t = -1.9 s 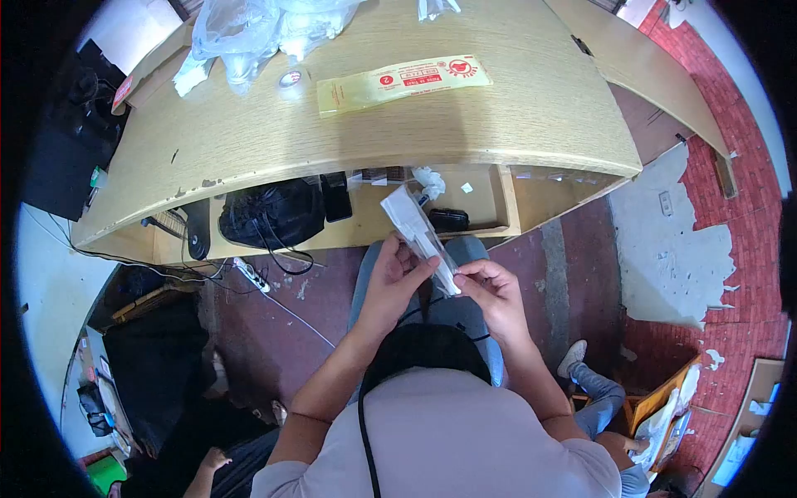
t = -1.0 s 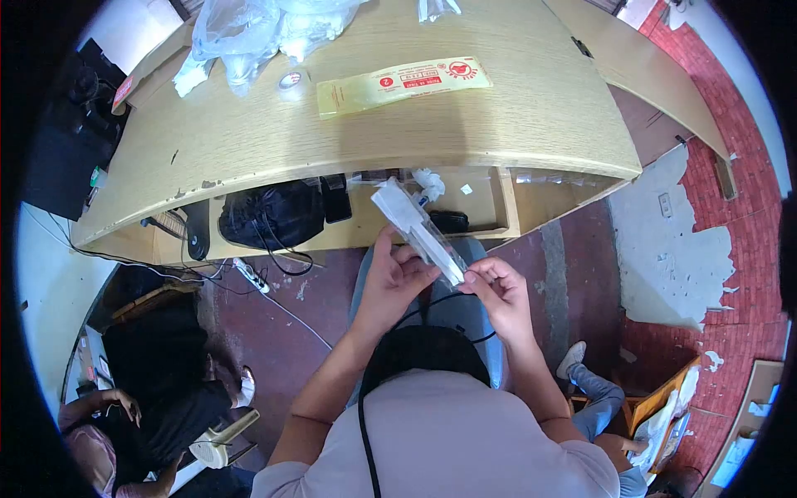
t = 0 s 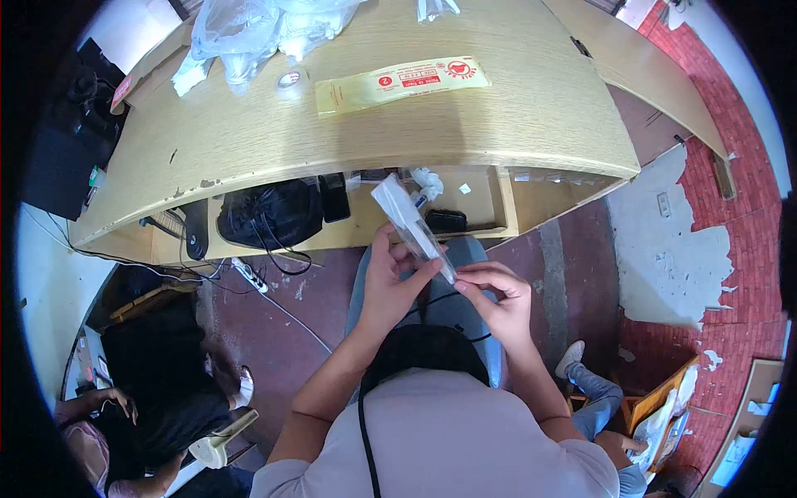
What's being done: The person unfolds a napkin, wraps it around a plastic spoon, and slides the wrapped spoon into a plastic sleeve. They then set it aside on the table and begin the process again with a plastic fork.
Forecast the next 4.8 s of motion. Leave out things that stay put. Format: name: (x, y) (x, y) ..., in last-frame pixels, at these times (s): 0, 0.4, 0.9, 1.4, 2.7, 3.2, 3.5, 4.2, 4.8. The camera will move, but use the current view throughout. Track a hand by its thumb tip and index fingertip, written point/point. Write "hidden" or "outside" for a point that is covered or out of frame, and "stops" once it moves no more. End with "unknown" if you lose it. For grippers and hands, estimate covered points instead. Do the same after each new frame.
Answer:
napkin-wrapped utensil in clear plastic sleeve: (415, 228) (431, 243) (427, 280) (491, 212) (446, 1) outside stops
left hand: (438, 263)/(410, 222) (445, 279)/(428, 239) (442, 316)/(447, 289) (492, 257)/(501, 223) (252, 289)/(251, 284) (252, 269)/(250, 265) (247, 233)/(245, 230) (281, 98)/(287, 88) (319, 105)/(308, 113)
right hand: (459, 285)/(460, 276) (459, 287)/(463, 278) (462, 322)/(465, 307) (516, 175)/(510, 129) outside outside (581, 283)/(572, 256) (536, 332)/(524, 320) (542, 171)/(543, 156)

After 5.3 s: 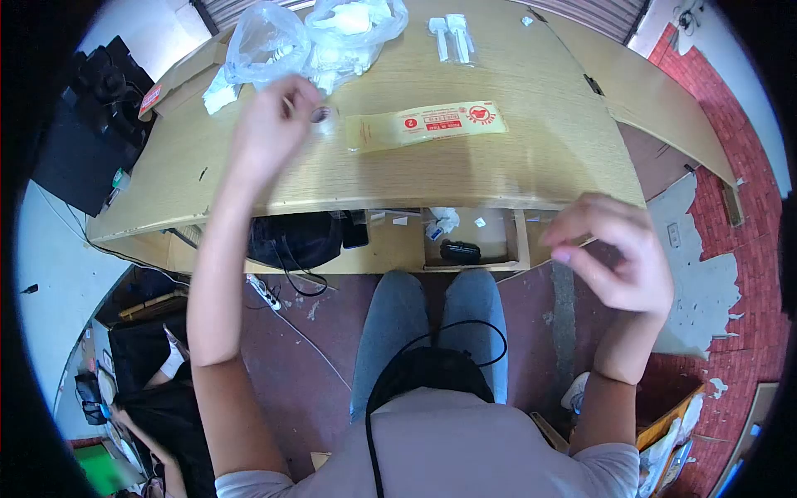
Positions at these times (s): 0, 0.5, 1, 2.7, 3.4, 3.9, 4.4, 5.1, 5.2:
white paper napkin: hidden hidden hidden (224, 93) (222, 93) (222, 93) (202, 59) (319, 268) (373, 274)
left hand: (310, 97)/(309, 99) (314, 13)/(311, 8) (213, 17)/(213, 14) (219, 78)/(216, 77) (217, 77)/(214, 73) (218, 76)/(215, 76) (179, 47)/(176, 50) (218, 216)/(235, 199) (271, 221)/(286, 207)
right hand: (565, 245)/(563, 238) (554, 287)/(554, 273) (563, 294)/(564, 279) (553, 292)/(550, 282) (549, 294)/(546, 285) (548, 291)/(545, 284) (545, 295)/(542, 287) (396, 329)/(391, 226) (402, 331)/(397, 240)

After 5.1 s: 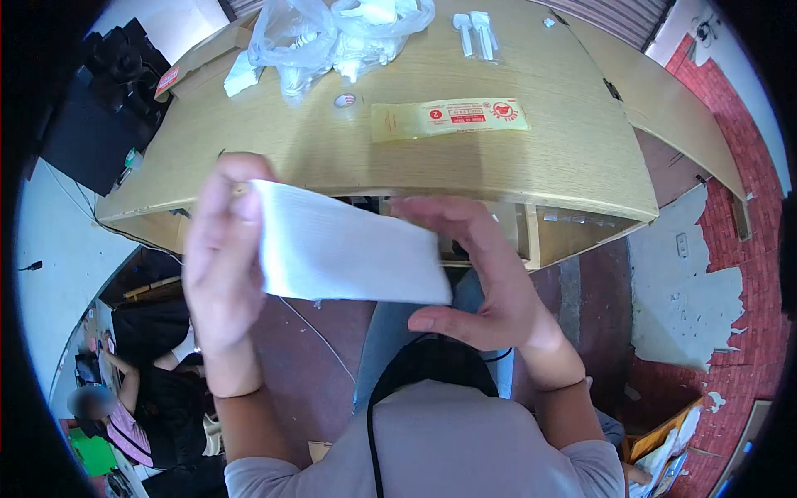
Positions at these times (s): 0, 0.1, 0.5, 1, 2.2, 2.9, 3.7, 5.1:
white paper napkin: (349, 247) (401, 256) (457, 259) (471, 290) (470, 289) (478, 296) (477, 297) (488, 295)
left hand: (248, 187)/(265, 173) (301, 197)/(317, 184) (407, 291)/(373, 188) (394, 285)/(379, 240) (433, 291)/(407, 226) (431, 312)/(446, 282) (438, 315)/(455, 292) outside/(543, 486)
right hand: (419, 314)/(422, 209) (425, 316)/(425, 224) (487, 271)/(496, 229) (511, 297)/(506, 284) (505, 287)/(512, 275) (501, 300)/(500, 281) (503, 302)/(500, 282) (515, 300)/(512, 279)

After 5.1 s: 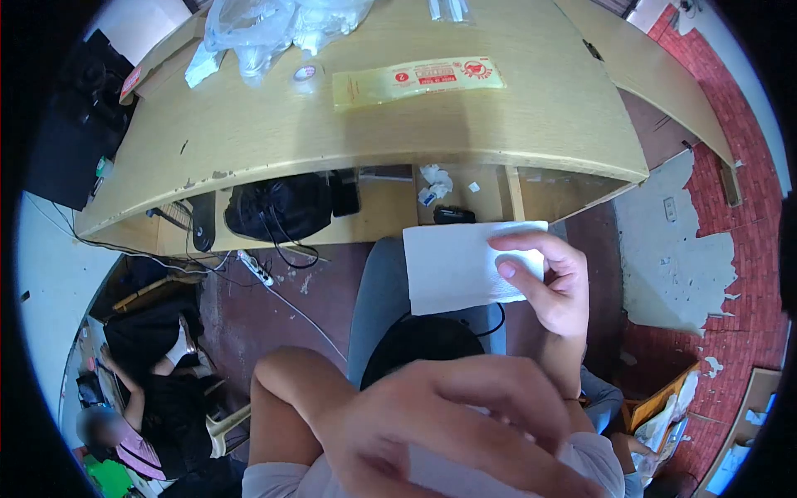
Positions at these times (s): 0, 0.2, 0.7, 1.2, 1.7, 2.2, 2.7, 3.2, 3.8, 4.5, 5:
white paper napkin: (471, 266) (470, 271) (468, 273) (481, 264) (530, 255) (520, 261) (522, 259) (516, 259) stops
left hand: outside/(544, 494) outside outside/(484, 455) (155, 31)/(158, 39) (102, 74)/(108, 86) (93, 96)/(98, 107) (117, 55)/(115, 70) (230, 1)/outside (230, 31)/(230, 35) (241, 25)/(234, 20) (252, 35)/(227, 27)
right hand: (502, 270)/(496, 247) (502, 273)/(496, 251) (499, 275)/(496, 253) (511, 269)/(511, 247) (554, 263)/(555, 242) (545, 269)/(546, 247) (547, 266)/(547, 244) (540, 264)/(541, 243) (533, 267)/(532, 245) unknown

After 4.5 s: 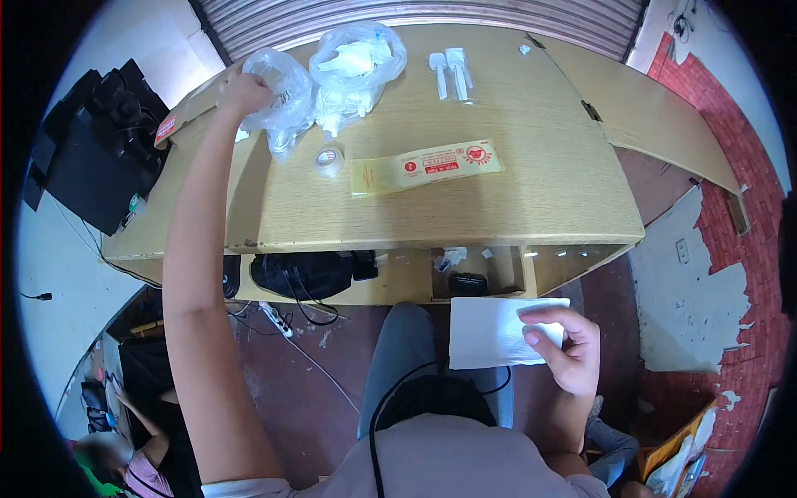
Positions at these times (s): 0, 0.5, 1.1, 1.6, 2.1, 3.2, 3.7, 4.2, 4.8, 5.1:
white paper napkin: (502, 333) (503, 333) (497, 334) (492, 334) (492, 332) (487, 332) (485, 330) (480, 332) (474, 338) (469, 340)
left hand: (269, 98)/(262, 90) (280, 108)/(256, 96) (285, 108)/(257, 93) (279, 112)/(262, 100) (284, 109)/(276, 96) (280, 91)/(268, 105) stops

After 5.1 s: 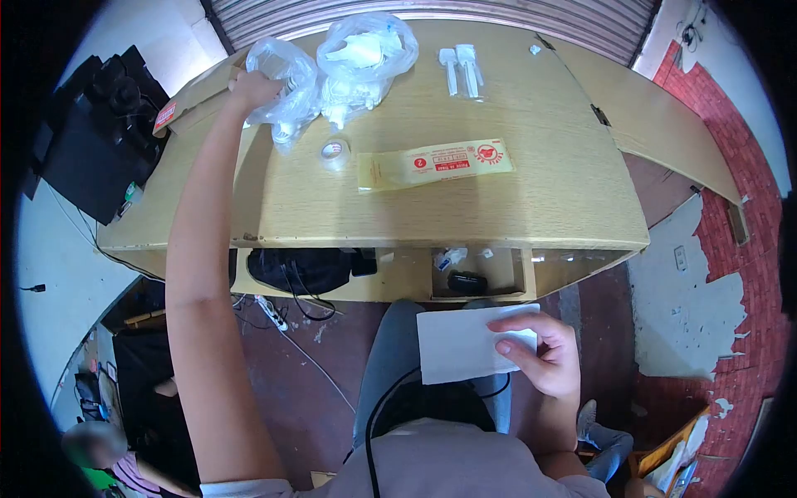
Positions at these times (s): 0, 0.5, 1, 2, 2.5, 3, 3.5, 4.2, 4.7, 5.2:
white paper napkin: (477, 344) (474, 344) (476, 344) (477, 299) (473, 310) (478, 324) (489, 311) (466, 289) (462, 294) (457, 302)
white plastic spoon: hidden (276, 85) (275, 67) (455, 320) (501, 334) (510, 313) (519, 293) (475, 328) (477, 329) (478, 341)
left hand: (282, 85)/(273, 94) (274, 74)/(265, 81) (266, 60)/(256, 57) (433, 367)/(432, 376) (462, 379)/(468, 382) (469, 365)/(475, 366) (446, 308)/(466, 285) (419, 290)/(448, 274) (411, 306)/(444, 279) (429, 327)/(442, 278)
right hand: (500, 347)/(498, 329) (498, 348)/(497, 327) (500, 349)/(498, 328) (494, 323)/(502, 294) (500, 331)/(514, 302) (506, 330)/(514, 324) (520, 309)/(526, 304) (478, 336)/(478, 334) (483, 334)/(480, 335) (481, 346)/(481, 344)

